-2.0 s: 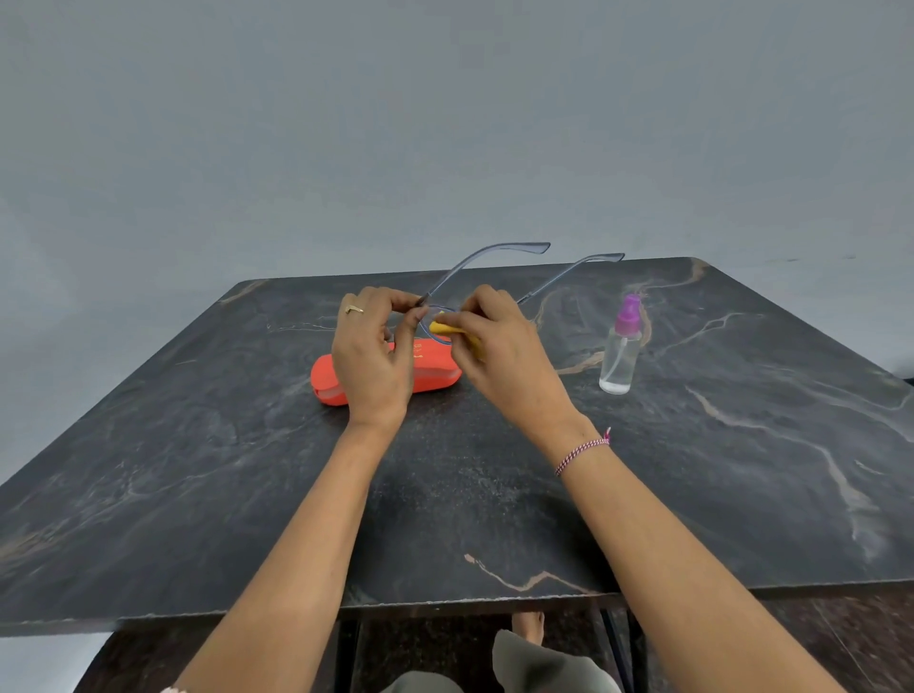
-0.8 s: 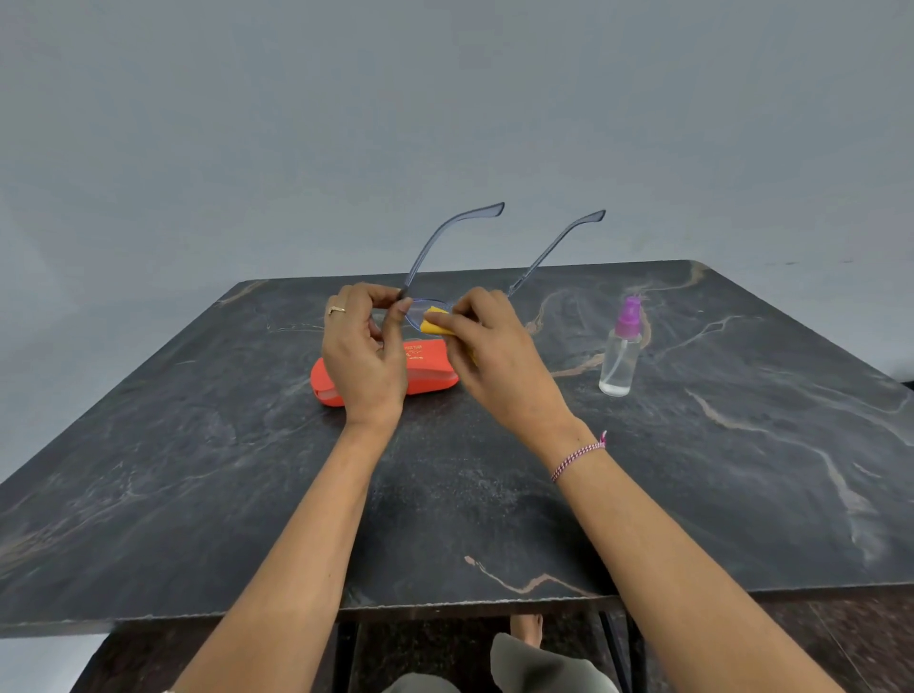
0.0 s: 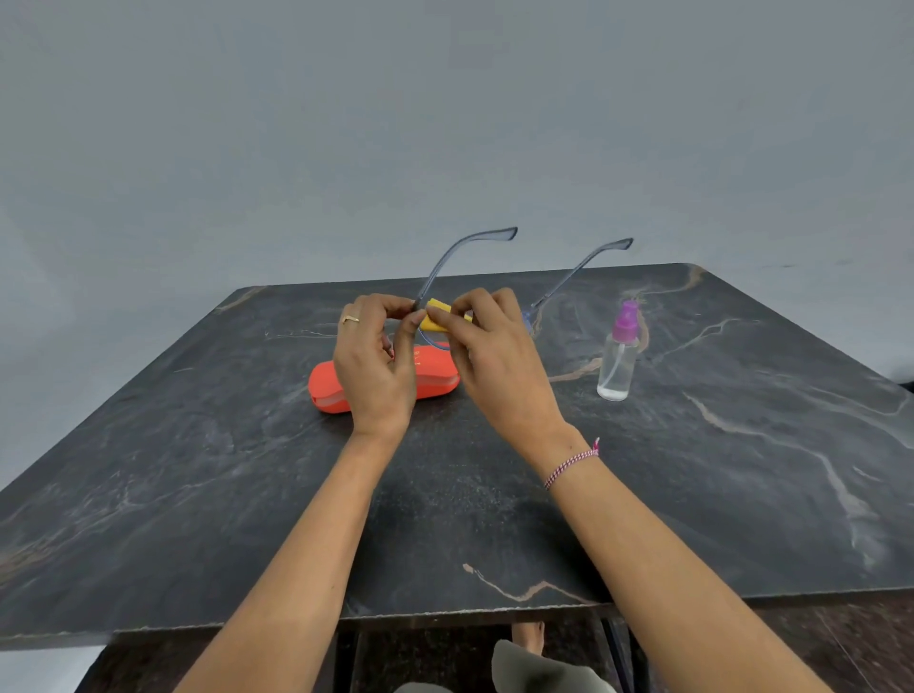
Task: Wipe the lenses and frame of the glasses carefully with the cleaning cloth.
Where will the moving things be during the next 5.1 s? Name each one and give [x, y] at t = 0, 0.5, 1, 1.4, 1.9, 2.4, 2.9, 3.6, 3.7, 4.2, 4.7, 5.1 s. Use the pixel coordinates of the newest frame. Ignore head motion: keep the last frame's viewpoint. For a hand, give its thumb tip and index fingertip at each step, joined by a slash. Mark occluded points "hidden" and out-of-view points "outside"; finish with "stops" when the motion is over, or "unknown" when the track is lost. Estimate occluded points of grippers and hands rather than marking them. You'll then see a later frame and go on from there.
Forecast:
blue-framed eyeglasses: [460, 320] [462, 319] [443, 317] [457, 322] [458, 319] [451, 318] [442, 313] [449, 316] [447, 316] [440, 319] [461, 311] [456, 310]
yellow cleaning cloth: [437, 314] [443, 316] [429, 328] [454, 312] [448, 319] [453, 327] [440, 315] [459, 323] [456, 323] [448, 326] [469, 317] [466, 317]
left hand: [412, 305]/[410, 311] [419, 307]/[417, 313] [390, 298]/[388, 306] [414, 305]/[413, 309] [407, 304]/[406, 310] [402, 303]/[400, 310] [383, 296]/[383, 305] [445, 327]/[460, 314] [448, 329]/[460, 315] [441, 332]/[439, 314] [469, 345]/[452, 298] [462, 343]/[443, 300]
right hand: [457, 330]/[437, 304] [465, 326]/[442, 304] [453, 335]/[429, 319] [479, 326]/[457, 302] [462, 325]/[444, 315] [464, 330]/[453, 325] [448, 338]/[439, 308] [457, 321]/[461, 316] [454, 323]/[458, 316] [447, 330]/[449, 318] [465, 318]/[465, 310] [477, 323]/[464, 309]

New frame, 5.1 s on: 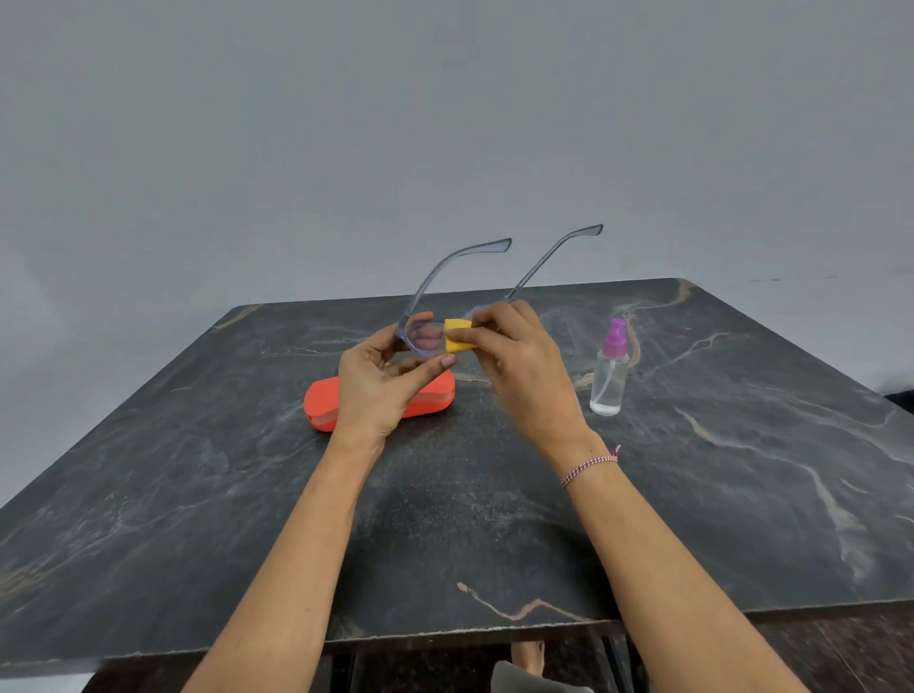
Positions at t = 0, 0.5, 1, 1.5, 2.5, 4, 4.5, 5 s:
blue-framed eyeglasses: [448, 329] [466, 333] [468, 332] [453, 322] [422, 334] [404, 339] [399, 333] [385, 328]
yellow cleaning cloth: [458, 336] [476, 321] [475, 322] [473, 320] [440, 344] [427, 333] [423, 344] [415, 351]
left hand: [455, 362]/[436, 319] [459, 367]/[440, 319] [462, 367]/[443, 317] [446, 353]/[431, 323] [425, 338]/[424, 330] [406, 326]/[407, 320] [396, 328]/[396, 321] [384, 322]/[383, 316]
right hand: [469, 341]/[457, 327] [501, 334]/[478, 311] [500, 334]/[476, 309] [493, 334]/[474, 306] [453, 354]/[445, 326] [452, 348]/[436, 320] [446, 358]/[429, 341] [438, 360]/[419, 344]

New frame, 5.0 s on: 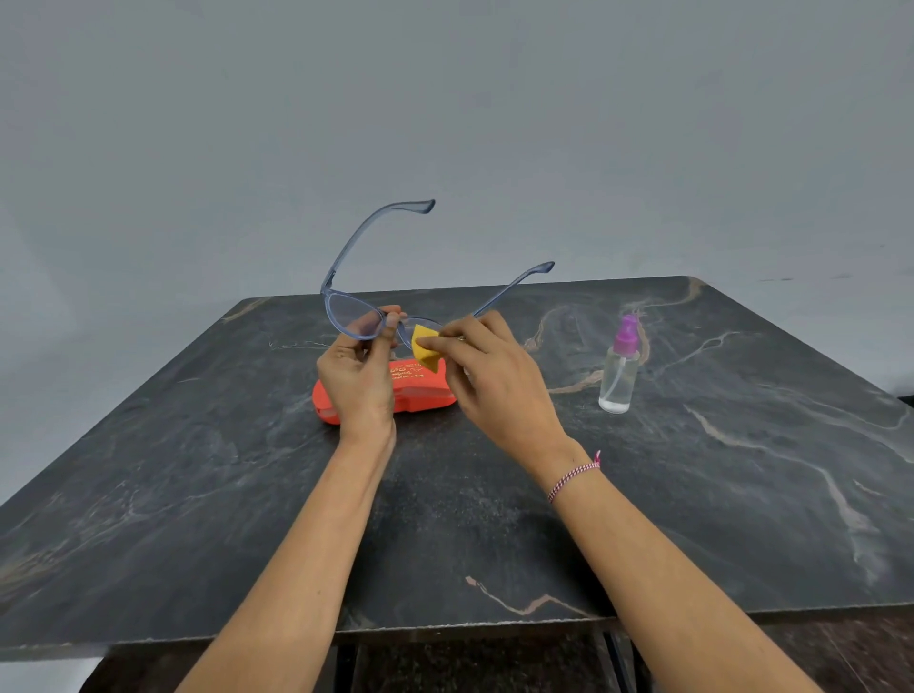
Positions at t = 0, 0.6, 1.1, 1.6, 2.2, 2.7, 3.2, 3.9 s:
blue-framed eyeglasses: [396, 321] [408, 323] [414, 325] [444, 337] [423, 327] [413, 322] [403, 321] [404, 323]
yellow cleaning cloth: [426, 344] [441, 339] [436, 339] [477, 326] [453, 328] [458, 335] [443, 341] [433, 340]
left hand: [395, 315]/[393, 310] [406, 319]/[406, 311] [415, 323]/[415, 312] [446, 333]/[446, 326] [423, 326]/[423, 318] [411, 320]/[413, 312] [402, 316]/[399, 308] [403, 320]/[404, 314]
right hand: [448, 354]/[429, 338] [454, 341]/[441, 328] [451, 348]/[433, 330] [484, 337]/[494, 332] [460, 338]/[452, 324] [462, 345]/[460, 346] [454, 347]/[441, 339] [443, 353]/[426, 335]

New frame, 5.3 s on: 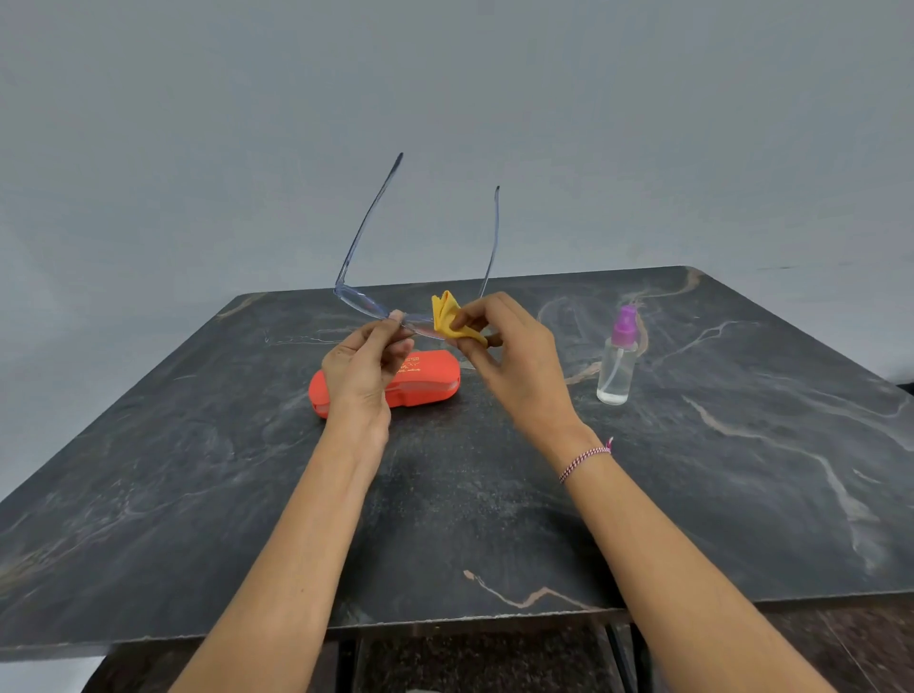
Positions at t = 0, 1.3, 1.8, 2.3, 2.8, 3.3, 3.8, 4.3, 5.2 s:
blue-framed eyeglasses: [403, 319] [472, 317] [473, 306] [482, 296] [477, 295] [482, 277] [483, 277] [458, 310] [478, 277]
yellow cleaning cloth: [453, 317] [523, 284] [515, 246] [485, 281] [430, 313] [453, 295] [474, 283] [467, 289] [448, 302]
left hand: [399, 315]/[402, 320] [408, 324]/[420, 333] [415, 322]/[423, 325] [431, 318]/[433, 322] [427, 318]/[431, 321] [435, 324]/[440, 326] [440, 326]/[448, 329] [433, 321]/[443, 325] [421, 309]/[430, 308]
right hand: [456, 336]/[458, 325] [528, 287]/[524, 267] [516, 250]/[514, 233] [488, 289]/[485, 275] [440, 333]/[424, 307] [457, 318]/[451, 291] [477, 298]/[475, 278] [475, 305]/[467, 286] [455, 317]/[448, 300]

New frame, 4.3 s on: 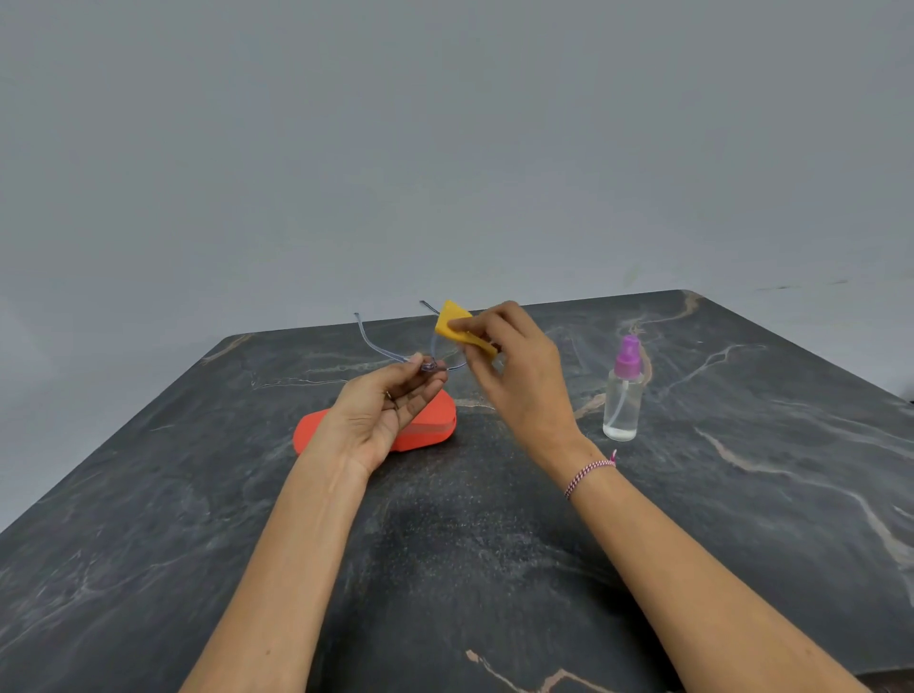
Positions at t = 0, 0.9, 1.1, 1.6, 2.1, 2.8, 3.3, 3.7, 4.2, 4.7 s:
blue-framed eyeglasses: [450, 347] [469, 312] [472, 309] [468, 308] [478, 325] [473, 330] [467, 323] [455, 326] [458, 333] [462, 325]
yellow cleaning cloth: [458, 324] [439, 339] [459, 328] [448, 333] [441, 336] [434, 340] [452, 334] [444, 344] [420, 354] [445, 327]
left hand: [424, 359]/[434, 364] [410, 347]/[420, 347] [414, 348]/[424, 351] [413, 349]/[425, 350] [421, 356]/[431, 366] [409, 350]/[420, 362] [399, 346]/[412, 359] [388, 342]/[403, 352] [393, 344]/[406, 355] [396, 342]/[411, 356]
right hand: [467, 341]/[458, 322] [447, 354]/[438, 337] [466, 343]/[459, 327] [456, 348]/[449, 334] [448, 351]/[437, 330] [436, 359]/[431, 346] [457, 352]/[447, 331] [448, 358]/[436, 343] [429, 372]/[415, 355] [451, 341]/[441, 327]

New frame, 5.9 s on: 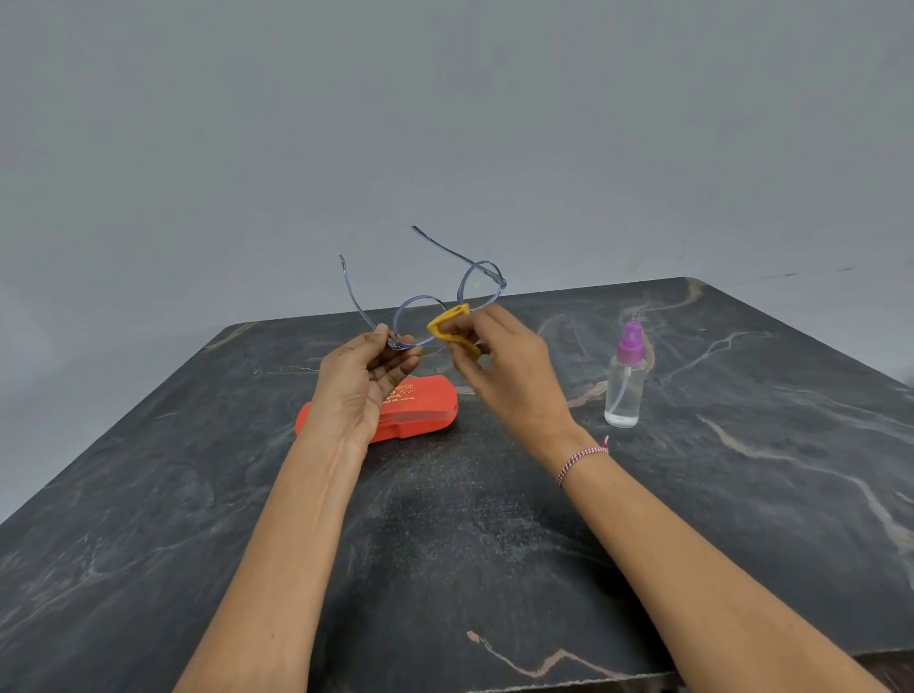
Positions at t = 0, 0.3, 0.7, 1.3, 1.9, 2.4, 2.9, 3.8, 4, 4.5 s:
blue-framed eyeglasses: [453, 304] [446, 319] [433, 337] [430, 332] [428, 332] [427, 328] [430, 329] [410, 321] [409, 319] [421, 323]
yellow cleaning cloth: [450, 324] [499, 293] [492, 306] [492, 320] [491, 324] [470, 312] [474, 303] [442, 324] [468, 308] [467, 299]
left hand: [386, 326]/[399, 333] [370, 321]/[387, 333] [355, 321]/[371, 335] [335, 299]/[382, 307] [432, 335]/[424, 326] [431, 334]/[428, 329] [433, 334]/[431, 331] [413, 326]/[411, 326] [412, 326]/[410, 326] [424, 328]/[423, 329]
right hand: [457, 341]/[447, 325] [503, 306]/[500, 288] [490, 305]/[482, 277] [482, 309]/[477, 306] [476, 313]/[472, 309] [461, 325]/[465, 309] [470, 313]/[473, 290] [447, 337]/[438, 322] [471, 323]/[465, 306] [471, 317]/[465, 297]

